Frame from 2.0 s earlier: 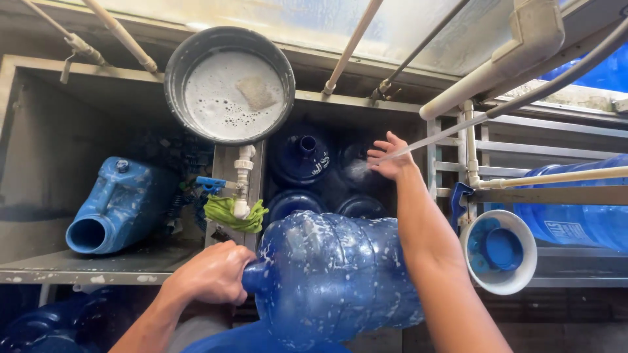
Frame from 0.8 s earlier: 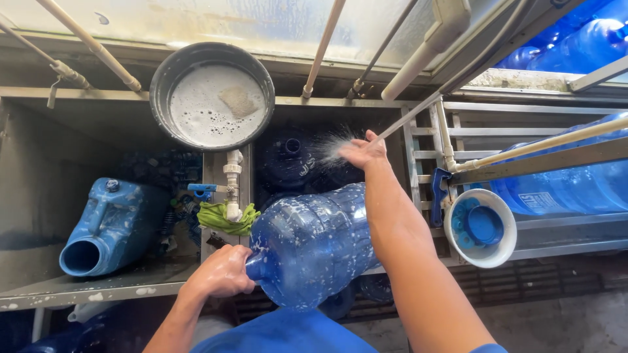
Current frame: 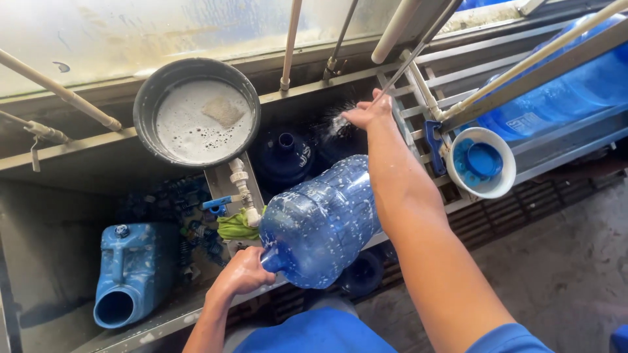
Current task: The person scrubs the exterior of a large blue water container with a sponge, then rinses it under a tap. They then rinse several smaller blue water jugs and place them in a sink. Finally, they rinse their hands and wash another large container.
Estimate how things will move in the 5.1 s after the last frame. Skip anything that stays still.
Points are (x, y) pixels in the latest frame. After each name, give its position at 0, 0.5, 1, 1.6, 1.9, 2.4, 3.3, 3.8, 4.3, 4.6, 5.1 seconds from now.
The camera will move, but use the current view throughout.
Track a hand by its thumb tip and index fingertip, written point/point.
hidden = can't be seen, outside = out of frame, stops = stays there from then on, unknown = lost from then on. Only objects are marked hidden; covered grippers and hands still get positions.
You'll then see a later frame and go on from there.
large translucent blue water bottle: (324, 222) (321, 226) (328, 227) (334, 227) (327, 234) (312, 246) (344, 230) (326, 237) (310, 237) (310, 237) (333, 233)
left hand: (271, 281)/(267, 270) (266, 285)/(262, 270) (275, 285)/(270, 271) (288, 287)/(280, 278) (281, 293)/(274, 285) (271, 308)/(266, 300) (310, 295)/(304, 286) (286, 301)/(282, 288) (267, 299)/(265, 289) (269, 298)/(266, 289) (294, 292)/(291, 286)
right hand: (383, 90)/(367, 96) (378, 94)/(358, 109) (380, 100)/(360, 114) (374, 112)/(363, 111) (381, 118)/(366, 119) (395, 149)/(381, 147) (391, 110)/(379, 113) (393, 107)/(373, 110) (388, 104)/(394, 115) (388, 111)/(375, 121) (402, 102)/(378, 118)

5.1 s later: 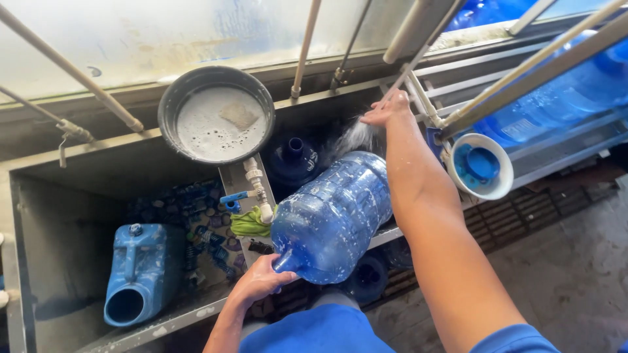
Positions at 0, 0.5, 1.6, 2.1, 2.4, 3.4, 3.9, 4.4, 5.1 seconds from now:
large translucent blue water bottle: (332, 216) (345, 205) (357, 195) (356, 189) (357, 189) (356, 189) (364, 185) (368, 187) (373, 136)
small metal tap lever: (347, 76) (347, 76) (347, 76) (347, 76) (347, 76) (347, 76) (348, 73) (355, 80) (357, 62)
left hand: (295, 275)/(291, 270) (313, 266)/(308, 260) (326, 236)/(311, 224) (330, 231)/(317, 225) (332, 230)/(318, 222) (330, 231)/(315, 221) (339, 226)/(323, 220) (344, 228)/(330, 220) (325, 179)/(317, 159)
right hand: (394, 89)/(372, 107) (386, 93)/(371, 103) (363, 112)/(353, 116) (355, 127)/(345, 130) (353, 122)/(341, 129) (351, 112)/(338, 121) (348, 71)/(346, 71) (356, 74)/(353, 87) (419, 93)/(413, 104)

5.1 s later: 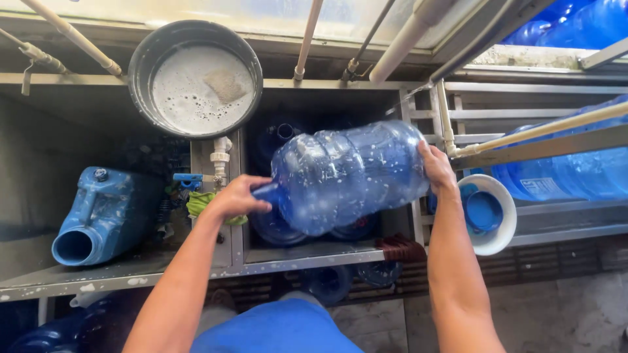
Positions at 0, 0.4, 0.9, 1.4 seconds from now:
large translucent blue water bottle: (345, 176) (349, 177) (348, 189) (348, 189)
left hand: (267, 212)/(271, 184) (277, 185)/(276, 168) (213, 216)/(212, 203) (100, 240)/(102, 233)
right hand: (417, 144)/(409, 151) (411, 169)/(422, 170) (304, 152)/(303, 146) (103, 253)/(110, 243)

